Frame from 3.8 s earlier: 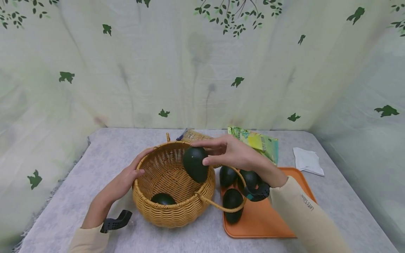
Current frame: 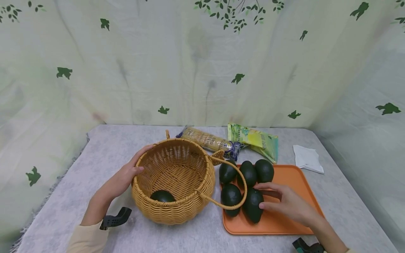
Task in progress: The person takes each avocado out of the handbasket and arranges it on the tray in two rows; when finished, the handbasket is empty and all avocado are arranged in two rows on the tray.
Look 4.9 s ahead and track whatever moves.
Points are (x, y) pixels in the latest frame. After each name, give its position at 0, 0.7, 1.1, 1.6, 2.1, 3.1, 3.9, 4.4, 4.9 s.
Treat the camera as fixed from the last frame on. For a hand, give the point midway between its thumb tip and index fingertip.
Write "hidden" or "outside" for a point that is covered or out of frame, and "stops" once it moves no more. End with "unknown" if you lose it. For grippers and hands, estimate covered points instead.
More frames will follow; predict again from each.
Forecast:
right hand: (249, 195) (250, 194) (250, 194) (253, 192) (250, 196) (234, 164) (192, 148) (173, 152) (162, 159)

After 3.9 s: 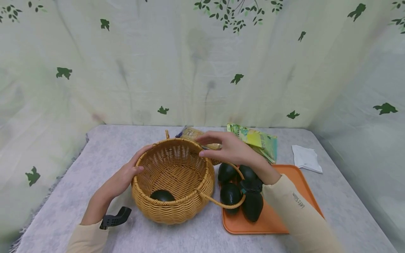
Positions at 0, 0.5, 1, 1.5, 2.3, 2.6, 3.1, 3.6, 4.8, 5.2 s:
right hand: (192, 148) (173, 151) (161, 159) (159, 162) (149, 169) (153, 174) (156, 183) (157, 189) stops

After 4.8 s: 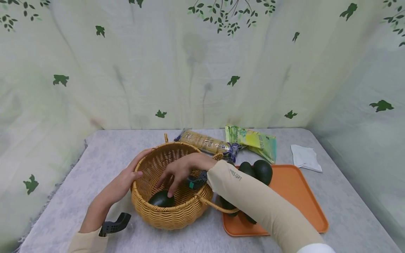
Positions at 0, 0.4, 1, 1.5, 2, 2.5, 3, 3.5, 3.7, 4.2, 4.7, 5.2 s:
dark green avocado: (162, 200) (162, 200) (158, 197) (157, 196) (157, 195) (158, 190) (162, 185) (172, 175) (179, 173) (193, 171) (217, 174) (238, 181)
right hand: (156, 192) (157, 193) (153, 190) (152, 189) (151, 189) (152, 182) (158, 174) (171, 166) (178, 164) (193, 161) (217, 164) (240, 173)

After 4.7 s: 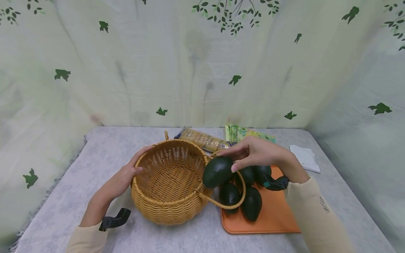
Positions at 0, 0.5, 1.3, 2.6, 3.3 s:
dark green avocado: (218, 172) (238, 179) (263, 189) (273, 204) (273, 202)
right hand: (218, 163) (240, 171) (263, 182) (271, 193) (269, 189)

